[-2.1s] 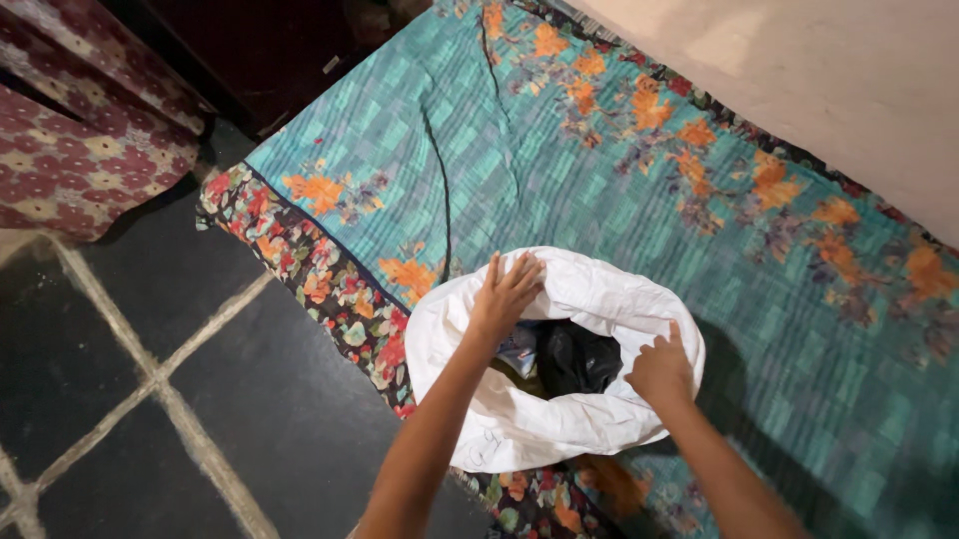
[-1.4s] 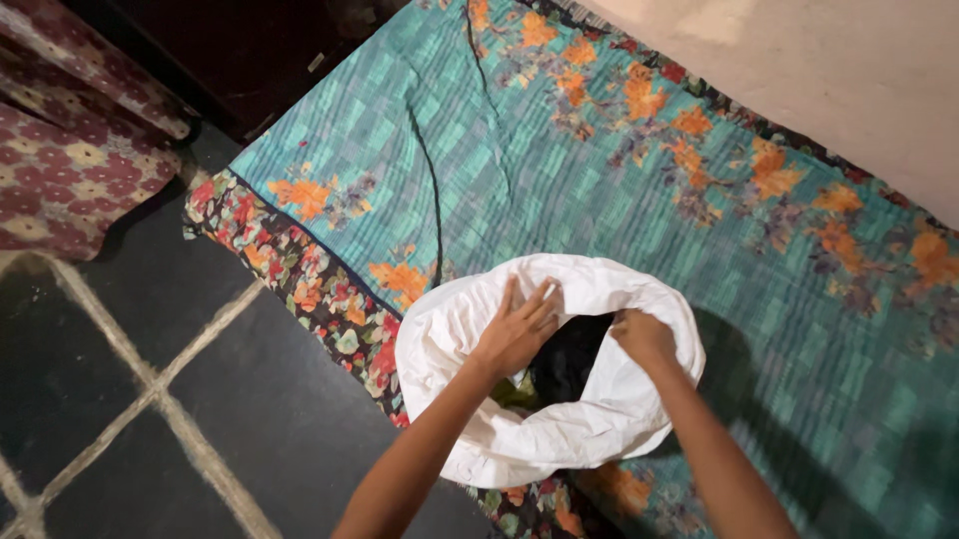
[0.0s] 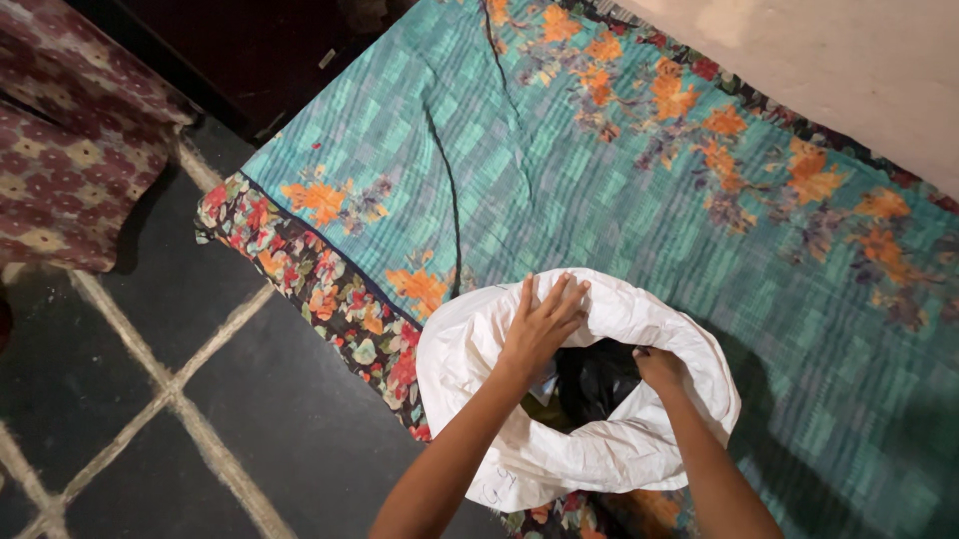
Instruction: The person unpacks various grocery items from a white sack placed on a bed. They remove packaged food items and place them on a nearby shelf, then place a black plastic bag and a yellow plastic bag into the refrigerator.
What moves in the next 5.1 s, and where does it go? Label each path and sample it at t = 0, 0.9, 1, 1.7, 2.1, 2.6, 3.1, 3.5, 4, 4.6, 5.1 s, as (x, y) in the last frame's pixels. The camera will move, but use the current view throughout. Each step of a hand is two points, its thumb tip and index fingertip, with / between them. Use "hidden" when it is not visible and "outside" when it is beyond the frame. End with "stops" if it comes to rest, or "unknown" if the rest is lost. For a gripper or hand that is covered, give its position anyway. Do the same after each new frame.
black plastic bag: (596, 380) (596, 380) (596, 380) (591, 422) (606, 415) (609, 405) (612, 403) (613, 418) (600, 446) (514, 490) (529, 514)
left hand: (562, 334)/(581, 314) (594, 352)/(604, 341) (592, 351)/(603, 339) (594, 404)/(611, 388) (617, 387)/(629, 368) (616, 379)/(627, 363) (625, 384)/(625, 368) (624, 408)/(625, 393) (558, 507)/(551, 490) (495, 515)/(491, 495) (511, 537)/(486, 476)
right hand: (628, 345)/(639, 348) (635, 361)/(637, 362) (635, 364)/(635, 363) (616, 398)/(616, 390) (626, 399)/(628, 386) (629, 391)/(635, 367) (623, 369)/(627, 358) (635, 382)/(635, 374) (570, 481)/(568, 449) (512, 463)/(510, 442) (531, 452)/(538, 447)

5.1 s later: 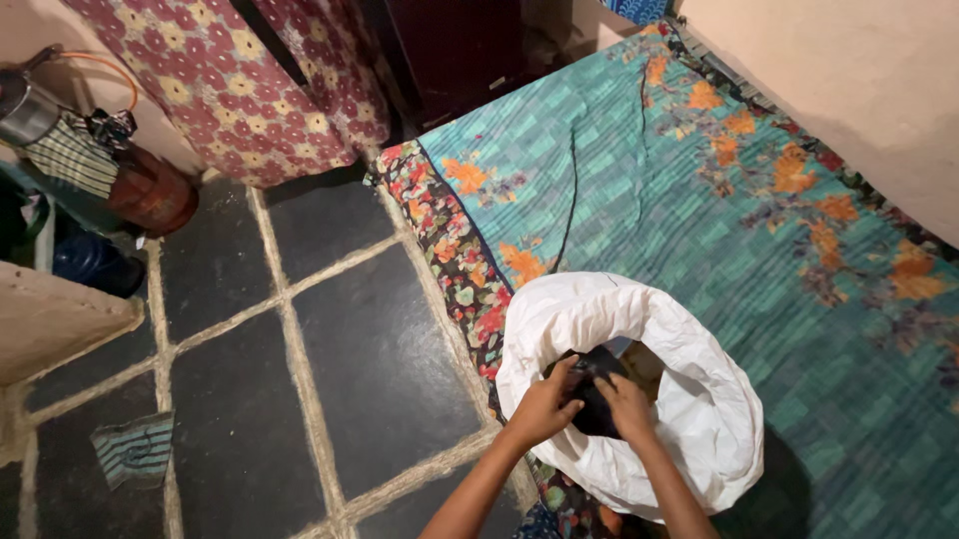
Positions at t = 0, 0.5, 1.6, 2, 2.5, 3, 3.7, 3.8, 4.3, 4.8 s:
black plastic bag: (596, 395) (660, 388) (471, 449) (305, 329) (201, 211) (99, 34) outside outside outside outside
white sack: (629, 397) (600, 399) (580, 463) (580, 463) hidden hidden hidden hidden hidden hidden
left hand: (578, 405)/(573, 357) (592, 393)/(588, 373) (468, 396)/(467, 356) (300, 270)/(294, 263) (185, 168)/(184, 172) (60, 4)/outside outside outside outside outside
right hand: (599, 380)/(602, 384) (688, 339)/(673, 332) (443, 355)/(451, 352) (274, 261)/(260, 234) (164, 159)/(152, 137) (128, 32)/outside outside outside outside outside

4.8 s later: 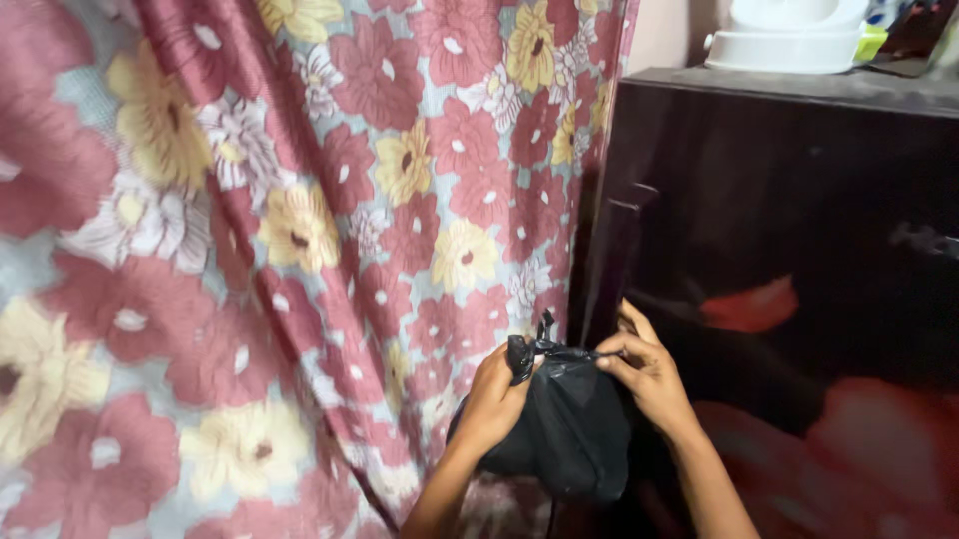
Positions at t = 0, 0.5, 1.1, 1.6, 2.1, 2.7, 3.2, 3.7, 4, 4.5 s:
black plastic bag: (569, 422) (559, 408) (566, 427) outside outside outside outside outside outside outside
dark floral refrigerator door: (794, 359) (796, 352) (894, 412) (863, 334) outside outside stops
left hand: (538, 361)/(535, 355) (531, 339)/(528, 339) (534, 369)/(545, 336) (565, 463)/(591, 428) outside outside outside outside outside/(723, 534) (739, 531)/(752, 494)
right hand: (601, 361)/(601, 357) (587, 356)/(591, 358) (606, 373)/(614, 375) (657, 512)/(675, 501) outside outside outside outside (689, 532)/outside (748, 496)/(756, 502)

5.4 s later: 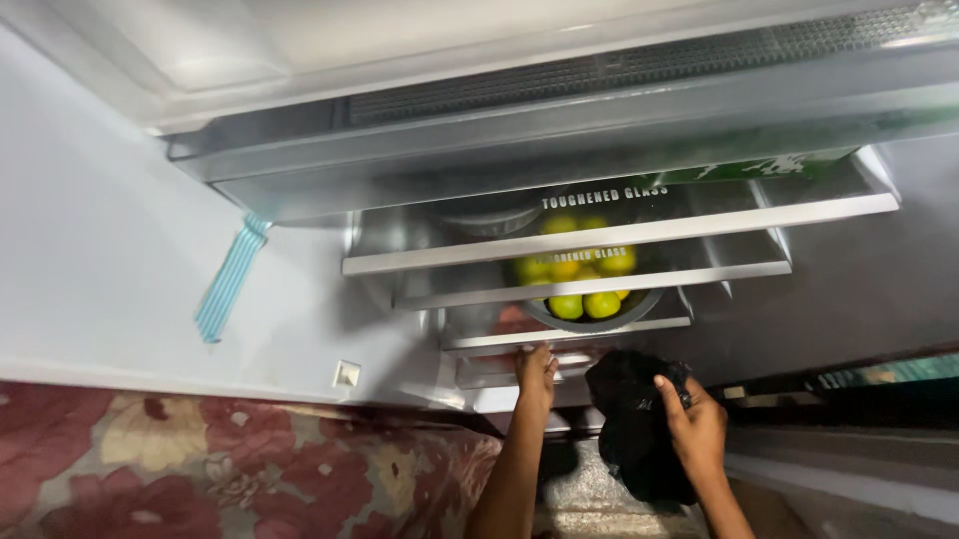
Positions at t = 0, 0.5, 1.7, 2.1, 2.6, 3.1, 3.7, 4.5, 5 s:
black plastic bag: (640, 422) (636, 423) (656, 452) (637, 413) (606, 397) (602, 393) (569, 375) (602, 359) (603, 362)
clear plastic crisper drawer: (524, 374) (524, 374) (544, 388) (547, 398) (549, 395) (555, 399) (573, 402) stops
left hand: (543, 342)/(534, 335) (541, 342)/(501, 355) (538, 399)/(537, 383) (535, 430)/(539, 425) (533, 435)/(537, 428) (555, 422)/(520, 399) (555, 423)/(508, 366) (599, 394)/(563, 365) (605, 393)/(569, 356)
right hand: (660, 380)/(664, 384) (655, 382)/(660, 380) (677, 399)/(687, 391) (641, 395)/(660, 374) (582, 391)/(596, 372) (555, 375)/(563, 360) (568, 394)/(565, 381) (597, 370)/(626, 350) (622, 374)/(626, 340)

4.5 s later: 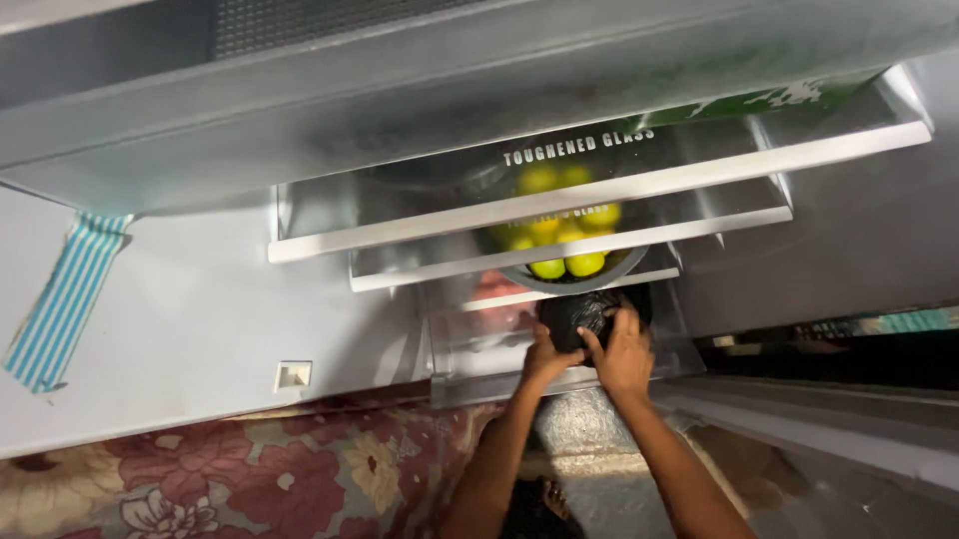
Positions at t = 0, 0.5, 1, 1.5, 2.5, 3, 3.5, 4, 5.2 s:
clear plastic crisper drawer: (562, 359) (562, 359) (562, 359) (562, 359) (553, 366) (541, 370) (541, 370) (541, 370) hidden
left hand: (585, 355)/(548, 328) (592, 353)/(553, 319) (597, 347)/(562, 314) (588, 357)/(590, 315) (572, 412)/(559, 368) (603, 475)/(576, 411) outside unknown
right hand: (581, 333)/(610, 311) (608, 335)/(611, 299) (594, 347)/(605, 305) (589, 345)/(600, 302) (578, 370)/(605, 333) (609, 467)/(643, 415) outside unknown

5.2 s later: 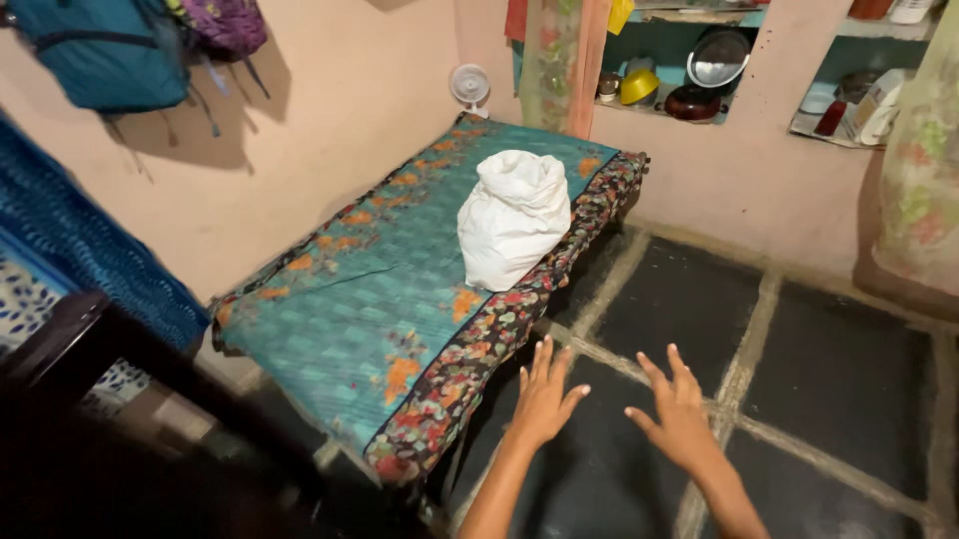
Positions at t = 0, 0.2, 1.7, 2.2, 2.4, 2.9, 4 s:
white sack: (514, 219) (514, 219) (514, 219) (514, 219) (514, 219) (519, 223) (526, 201)
left hand: (587, 387)/(565, 345) (602, 327)/(582, 293) (540, 186)/(523, 182) (536, 179)/(525, 174) (533, 191)/(523, 186) (540, 224)/(514, 221) (535, 213)/(529, 215)
right hand: (628, 409)/(642, 351) (647, 355)/(658, 303) (579, 165)/(574, 142) (544, 166)/(533, 152) (539, 175)/(526, 166) (552, 214)/(539, 217) (534, 206)/(511, 197)

